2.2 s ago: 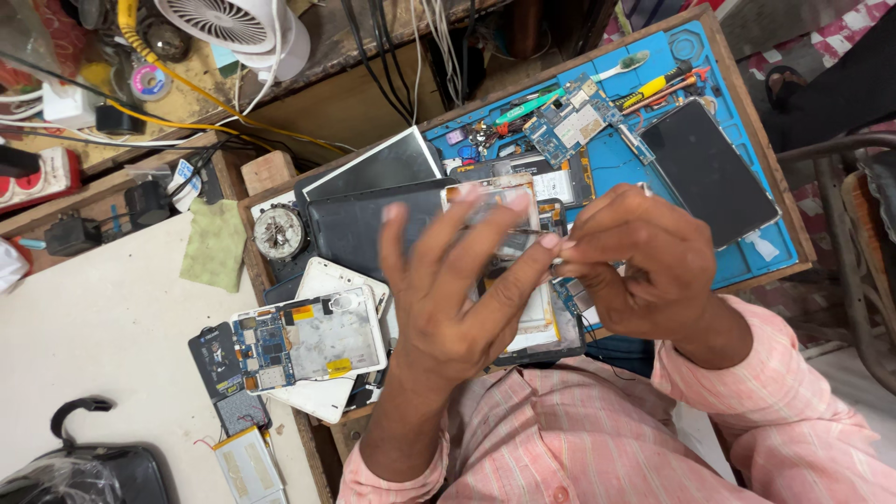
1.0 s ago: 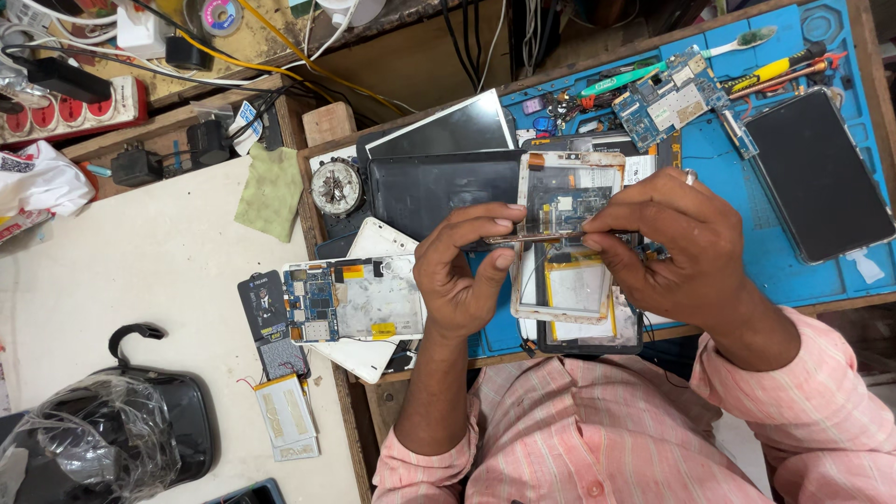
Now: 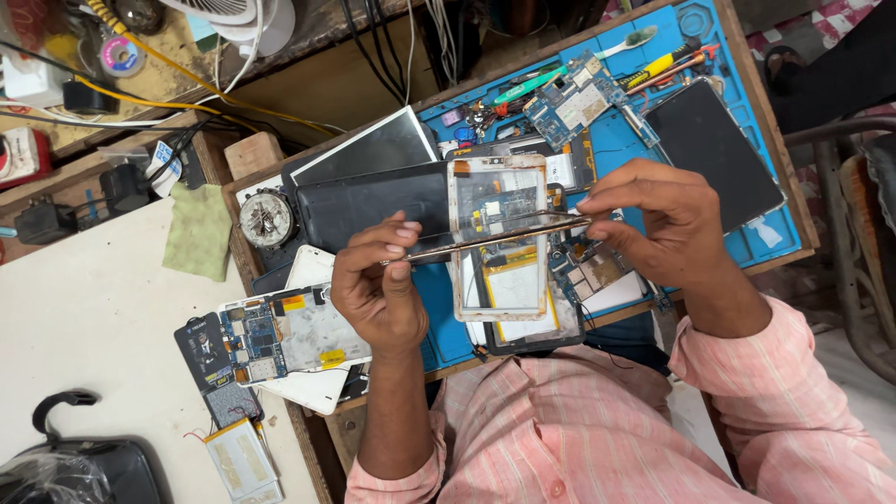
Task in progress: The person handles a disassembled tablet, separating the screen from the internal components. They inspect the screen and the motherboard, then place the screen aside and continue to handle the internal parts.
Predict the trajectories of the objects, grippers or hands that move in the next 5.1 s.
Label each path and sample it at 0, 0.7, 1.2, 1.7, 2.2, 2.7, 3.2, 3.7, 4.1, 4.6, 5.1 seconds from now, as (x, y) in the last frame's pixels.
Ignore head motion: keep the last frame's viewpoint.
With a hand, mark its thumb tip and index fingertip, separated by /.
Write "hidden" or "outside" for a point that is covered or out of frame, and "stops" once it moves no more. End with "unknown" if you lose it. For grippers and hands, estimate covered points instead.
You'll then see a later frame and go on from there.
LCD panel with corroded metal back: (490, 237) (508, 241) (511, 235) (515, 241) (504, 222) (575, 216) (659, 127) (537, 240) (510, 238) (495, 232) (450, 216)
white-framed touchscreen glass: (498, 238) (498, 238) (498, 238) (498, 238) (498, 238) (498, 238) (491, 243) (487, 228) (500, 230) (495, 221) (446, 210)
left hand: (403, 257)/(395, 251) (416, 262)/(408, 254) (428, 257)/(420, 251) (442, 259)/(435, 253) (477, 286)/(478, 290) (486, 289)/(441, 234) (458, 242)/(427, 199) (448, 238)/(436, 202) (447, 241)/(442, 205) (461, 247)/(432, 200) (417, 233)/(393, 198)
right hand: (586, 230)/(586, 202) (600, 226)/(606, 215) (590, 235)/(599, 209) (539, 242)/(551, 229) (561, 230)/(582, 199) (638, 193)/(635, 207) (634, 223)/(652, 184) (558, 301)/(562, 253) (538, 296)/(543, 244) (526, 290)/(533, 227) (623, 233)/(630, 192)

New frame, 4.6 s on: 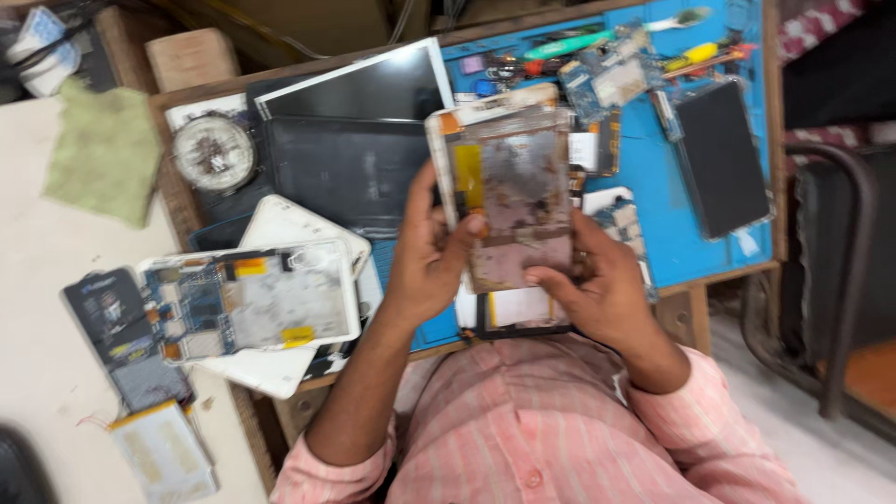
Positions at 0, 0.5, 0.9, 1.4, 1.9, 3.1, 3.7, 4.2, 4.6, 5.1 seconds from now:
LCD panel with corroded metal back: (512, 206) (462, 179) (459, 177) (474, 191) (479, 190) (502, 209) (521, 223) (523, 220) (523, 221) (516, 218)
white-framed touchscreen glass: (504, 192) (454, 170) (452, 169) (471, 182) (472, 180) (495, 196) (517, 209) (519, 210) (517, 211) (511, 209)
blue motherboard with silver shields and black wire: (613, 227) (613, 227) (606, 241) (609, 268) (602, 178) (554, 166) (523, 183) (526, 175) (524, 170) (515, 167)
left hand: (476, 217)/(446, 156) (427, 193)/(394, 143) (451, 202)/(393, 142) (482, 230)/(406, 151) (488, 226)/(410, 143) (494, 235)/(430, 144) (497, 251)/(449, 149) (506, 255)/(454, 153) (510, 261)/(457, 155) (503, 255)/(450, 154)
right hand: (531, 272)/(550, 206) (654, 230)/(666, 188) (584, 283)/(643, 214) (653, 274)/(667, 251) (657, 191)/(675, 188) (603, 186)/(614, 157) (570, 196)/(574, 172) (570, 198)/(579, 174) (565, 194)/(579, 169) (559, 182)/(578, 163)

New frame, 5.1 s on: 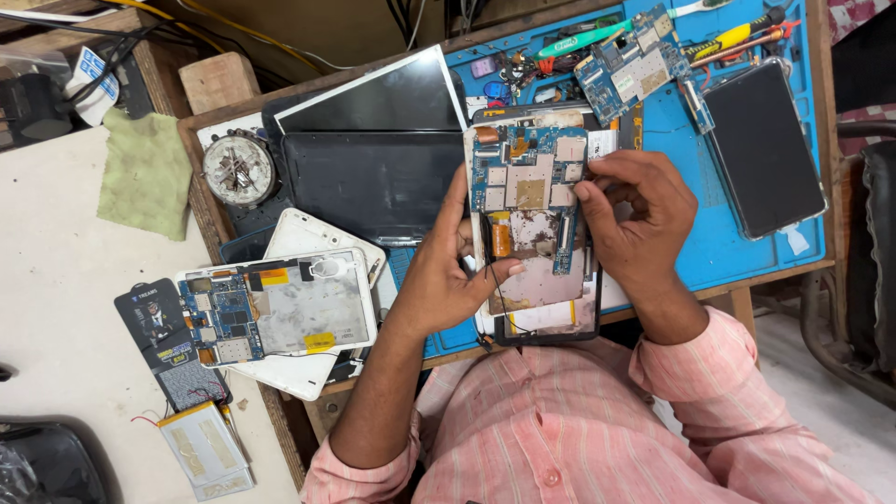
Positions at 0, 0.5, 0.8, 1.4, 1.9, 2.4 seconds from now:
LCD panel with corroded metal back: (532, 224) (532, 224) (516, 213) (491, 188) (483, 187) (481, 174)
white-framed touchscreen glass: (528, 213) (527, 213) (512, 202) (486, 181) (478, 180) (475, 166)
blue motherboard with silver shields and black wire: (529, 171) (530, 173) (510, 156) (471, 137) stops
left hand: (519, 262)/(461, 161) (518, 264)/(461, 163) (504, 247)/(437, 151) (488, 226)/(404, 147) (484, 223)/(399, 150) (491, 230)/(396, 153)
right hand: (577, 184)/(596, 164) (562, 210)/(590, 169) (562, 237)/(585, 161) (545, 269)/(546, 185) (539, 259)/(545, 210) (546, 254)/(545, 228)

